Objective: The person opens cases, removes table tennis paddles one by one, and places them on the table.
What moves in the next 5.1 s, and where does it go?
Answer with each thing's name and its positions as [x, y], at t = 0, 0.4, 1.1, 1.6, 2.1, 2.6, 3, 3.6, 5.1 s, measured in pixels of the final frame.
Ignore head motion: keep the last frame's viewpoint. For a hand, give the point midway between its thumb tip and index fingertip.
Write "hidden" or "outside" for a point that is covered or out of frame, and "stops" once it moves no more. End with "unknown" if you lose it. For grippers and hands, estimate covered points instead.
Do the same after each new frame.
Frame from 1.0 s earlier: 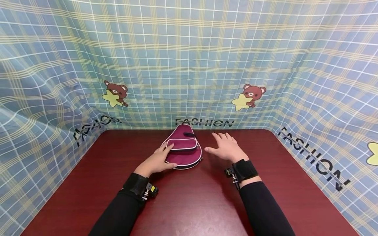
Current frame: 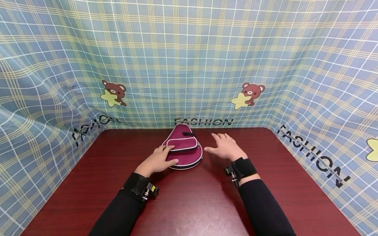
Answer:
magenta table tennis paddle case: [182, 147] [182, 147] [184, 149] [184, 150] [184, 152] [184, 153] [185, 155] [185, 155] [188, 157]
left hand: [176, 154] [175, 154] [175, 155] [176, 157] [176, 157] [178, 158] [179, 160] [180, 160] [183, 160]

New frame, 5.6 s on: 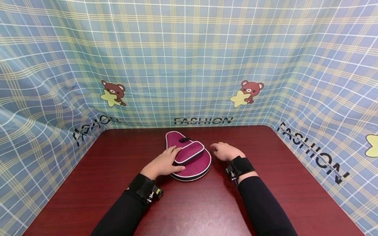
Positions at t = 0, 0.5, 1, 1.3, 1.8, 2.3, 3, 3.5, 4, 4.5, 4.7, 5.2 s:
right hand: [212, 150] [211, 159] [214, 159] [216, 159] stops

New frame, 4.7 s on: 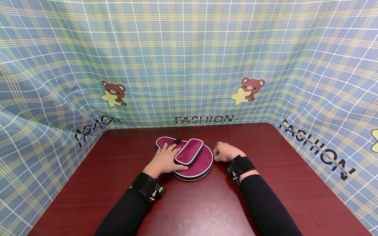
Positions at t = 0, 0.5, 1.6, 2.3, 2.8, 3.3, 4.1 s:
left hand: [184, 158] [185, 158] [181, 157] [176, 155] stops

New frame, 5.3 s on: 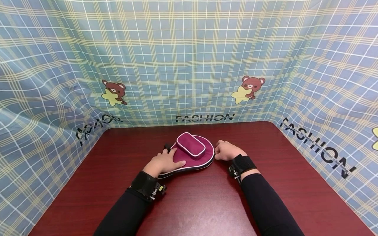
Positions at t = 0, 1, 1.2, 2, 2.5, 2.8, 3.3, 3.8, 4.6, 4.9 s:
left hand: [180, 156] [182, 157] [181, 156] [180, 153] [186, 158] [187, 158] [188, 158] [186, 156] [190, 155] [191, 155]

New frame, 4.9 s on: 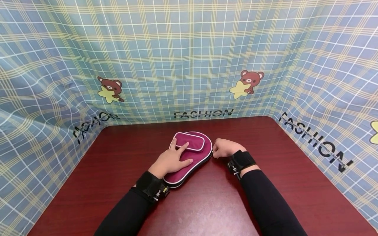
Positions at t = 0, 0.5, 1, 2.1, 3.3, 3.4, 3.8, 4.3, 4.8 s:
left hand: [190, 152] [187, 149] [187, 149] [185, 153] [189, 153] [187, 150] [184, 149] stops

